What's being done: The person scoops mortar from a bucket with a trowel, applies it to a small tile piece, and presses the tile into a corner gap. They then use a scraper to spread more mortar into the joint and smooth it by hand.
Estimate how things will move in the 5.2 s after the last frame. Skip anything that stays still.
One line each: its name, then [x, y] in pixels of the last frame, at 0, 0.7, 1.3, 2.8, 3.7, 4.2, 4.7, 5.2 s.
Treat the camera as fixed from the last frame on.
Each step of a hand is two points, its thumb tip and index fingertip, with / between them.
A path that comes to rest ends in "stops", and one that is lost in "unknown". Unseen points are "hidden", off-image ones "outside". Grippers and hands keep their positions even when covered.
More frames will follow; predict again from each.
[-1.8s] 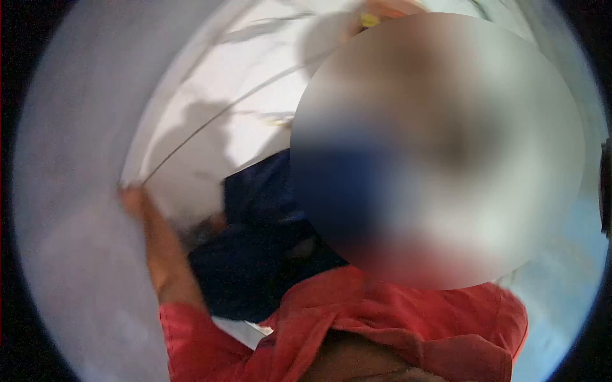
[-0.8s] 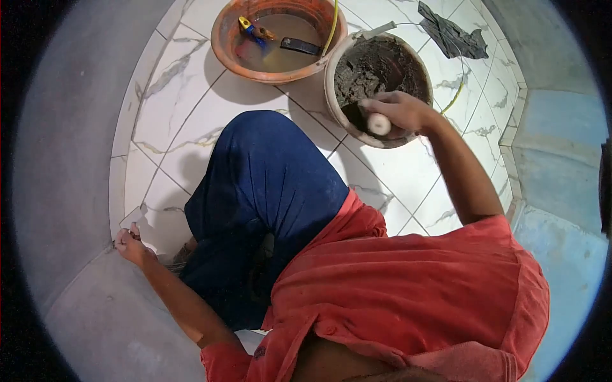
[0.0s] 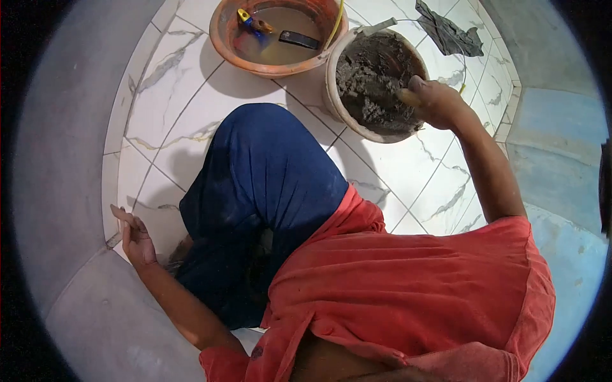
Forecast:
wooden-handled trowel: [397, 95] [384, 95] [388, 106] [420, 105] [419, 109] [390, 104] [389, 110] [423, 101]
small tile piece: [122, 215] [123, 213] [154, 175] [383, 78] [350, 92] [336, 74] [330, 72] [340, 66]
left hand: [124, 224]/[121, 210] [123, 220]/[121, 205] [145, 177]/[151, 158] [381, 87]/[378, 80] [355, 104]/[350, 95] [335, 88]/[330, 74] [326, 78]/[324, 69] [340, 74]/[334, 66]
right hand: [417, 105]/[411, 94] [391, 104]/[397, 96] [409, 130]/[403, 107] [432, 153]/[433, 141] [432, 152]/[436, 127] [400, 121]/[398, 109] [408, 124]/[403, 111] [446, 150]/[444, 122]

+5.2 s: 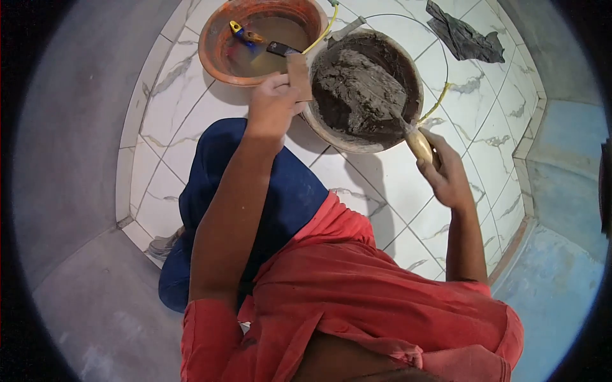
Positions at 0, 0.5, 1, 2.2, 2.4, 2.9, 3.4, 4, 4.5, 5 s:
wooden-handled trowel: [386, 109] [392, 113] [390, 109] [380, 116] [382, 115] [392, 111] [397, 116] [386, 112] [391, 118] [398, 120]
small tile piece: [299, 77] [336, 83] [337, 81] [345, 81] [332, 85] [346, 81] [348, 89] [342, 96] [347, 100] [338, 83]
left hand: [297, 86]/[296, 78] [339, 94]/[345, 89] [334, 92]/[338, 85] [334, 107]/[330, 100] [340, 108]/[336, 98] [342, 96]/[345, 88] [344, 103]/[348, 97] [349, 107]/[354, 98] [352, 109]/[355, 97] [334, 101]/[338, 92]
right hand: [419, 163]/[420, 132] [409, 171]/[413, 146] [408, 161]/[409, 139] [391, 171]/[396, 143] [397, 168]/[398, 141] [393, 170]/[402, 141] [408, 170]/[411, 145] [396, 166]/[396, 142] [408, 165]/[404, 144] [415, 172]/[413, 150]

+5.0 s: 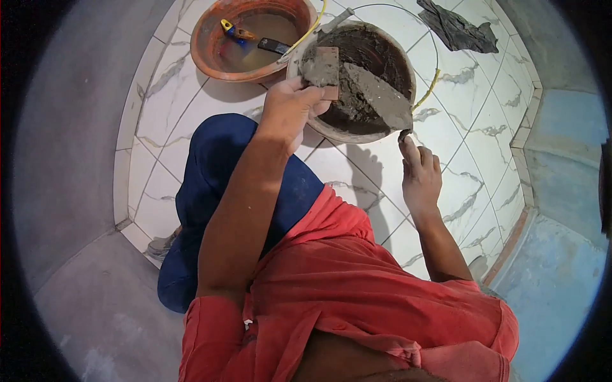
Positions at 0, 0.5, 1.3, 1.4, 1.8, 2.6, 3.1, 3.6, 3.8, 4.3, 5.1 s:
wooden-handled trowel: [390, 109] [374, 99] [379, 98] [380, 96] [387, 89] [398, 96] [420, 99] [377, 97] [373, 101] [383, 78] [388, 95]
small tile piece: [326, 73] [314, 79] [318, 86] [318, 87] [317, 86] [324, 78] [325, 72] [321, 89] [322, 90] [349, 100] [332, 82]
left hand: [323, 91]/[327, 82] [324, 98]/[328, 94] [317, 103]/[325, 106] [313, 103]/[320, 105] [314, 97]/[320, 100] [323, 93]/[328, 96] [311, 85]/[317, 83] [320, 90]/[324, 94] [324, 98]/[324, 97] [329, 105]/[327, 98] [319, 92]/[322, 92]
right hand: [410, 161]/[406, 138] [415, 148]/[399, 122] [424, 143]/[403, 117] [426, 143]/[405, 116] [420, 142]/[406, 115] [423, 145]/[411, 123] [424, 156]/[426, 131] [411, 150]/[400, 124] [411, 155]/[393, 129] [406, 137]/[397, 104] [423, 150]/[406, 121]

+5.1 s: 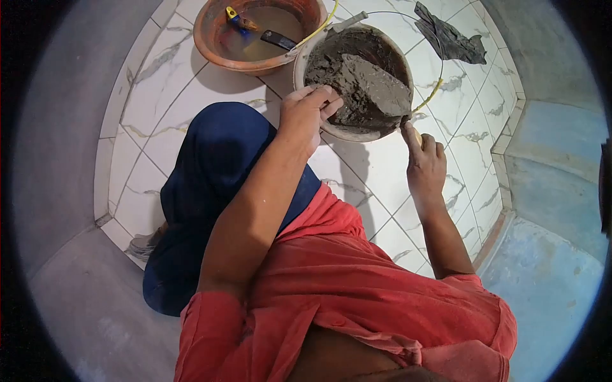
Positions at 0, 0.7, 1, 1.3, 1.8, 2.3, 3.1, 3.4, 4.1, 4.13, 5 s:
wooden-handled trowel: [390, 97] [413, 80] [404, 59] [405, 53] [402, 46] [406, 63] [382, 103] [384, 107] [395, 94] [391, 92] [396, 107]
small tile piece: [342, 80] [343, 69] [350, 78] [356, 83] [351, 85] [340, 75] [334, 62] [333, 66] [332, 52] [331, 51] [323, 58]
left hand: [328, 88]/[330, 89] [336, 89]/[332, 84] [354, 105]/[341, 95] [354, 113]/[344, 101] [341, 87]/[354, 89] [339, 76]/[344, 67] [338, 66]/[343, 54] [335, 74]/[340, 59] [334, 55]/[336, 41] [335, 56]/[336, 41] [323, 65]/[319, 46]
right hand: [419, 151]/[406, 123] [380, 143]/[394, 127] [357, 115]/[379, 103] [353, 106]/[381, 92] [358, 110]/[380, 91] [378, 123]/[395, 106] [391, 144]/[403, 122] [397, 146]/[408, 123] [396, 144]/[413, 119] [394, 142]/[412, 117] [405, 155]/[417, 132]

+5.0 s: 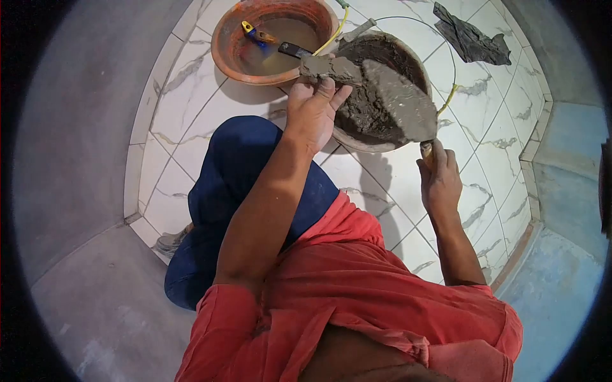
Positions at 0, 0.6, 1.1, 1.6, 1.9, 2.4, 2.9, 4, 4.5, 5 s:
wooden-handled trowel: [411, 115] [395, 103] [401, 116] [407, 115] [407, 116] [416, 109] [412, 105] [385, 115] [376, 125] [374, 128]
small tile piece: [330, 70] [330, 79] [325, 82] [328, 84] [328, 84] [325, 85] [309, 82] [314, 84] stops
left hand: [330, 77]/[326, 57] [331, 85]/[328, 68] [331, 88]/[323, 70] [334, 92]/[324, 70] [334, 91]/[326, 70] [325, 89]/[326, 76] [309, 88]/[310, 77] [313, 87]/[314, 78] stops
right hand: [422, 164]/[433, 140] [411, 153]/[420, 125] [427, 160]/[431, 133] [437, 157]/[438, 133] [434, 161]/[439, 134] [423, 169]/[424, 153] [428, 151]/[434, 126] [406, 128]/[409, 129] [402, 132]/[402, 131] [391, 135]/[396, 131]

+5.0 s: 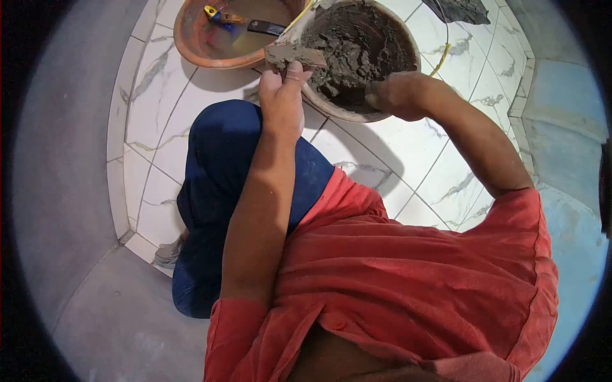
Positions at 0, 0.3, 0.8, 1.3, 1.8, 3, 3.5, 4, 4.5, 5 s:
wooden-handled trowel: [363, 95] [385, 83] [405, 73] [399, 87] [404, 80] [388, 66] [403, 92] [374, 79] [362, 94] [362, 94]
small tile piece: [295, 57] [293, 56] [316, 50] [324, 47] [317, 39] [322, 48] [312, 42] [296, 52] [301, 54] [295, 53]
left hand: [299, 60]/[294, 48] [291, 58]/[288, 47] [310, 50]/[315, 42] [316, 48]/[328, 35] [319, 42]/[317, 26] [327, 39]/[335, 44] [303, 35]/[316, 35] [299, 52]/[297, 45] [312, 66]/[305, 52] [307, 65]/[296, 48]
right hand: [383, 101]/[387, 96] [411, 100]/[420, 103] [429, 133]/[430, 108] [421, 131]/[428, 105] [420, 132]/[431, 107] [411, 116]/[420, 89] [428, 130]/[436, 108] [406, 111]/[409, 92] [355, 65]/[352, 52] [321, 64]/[314, 43]

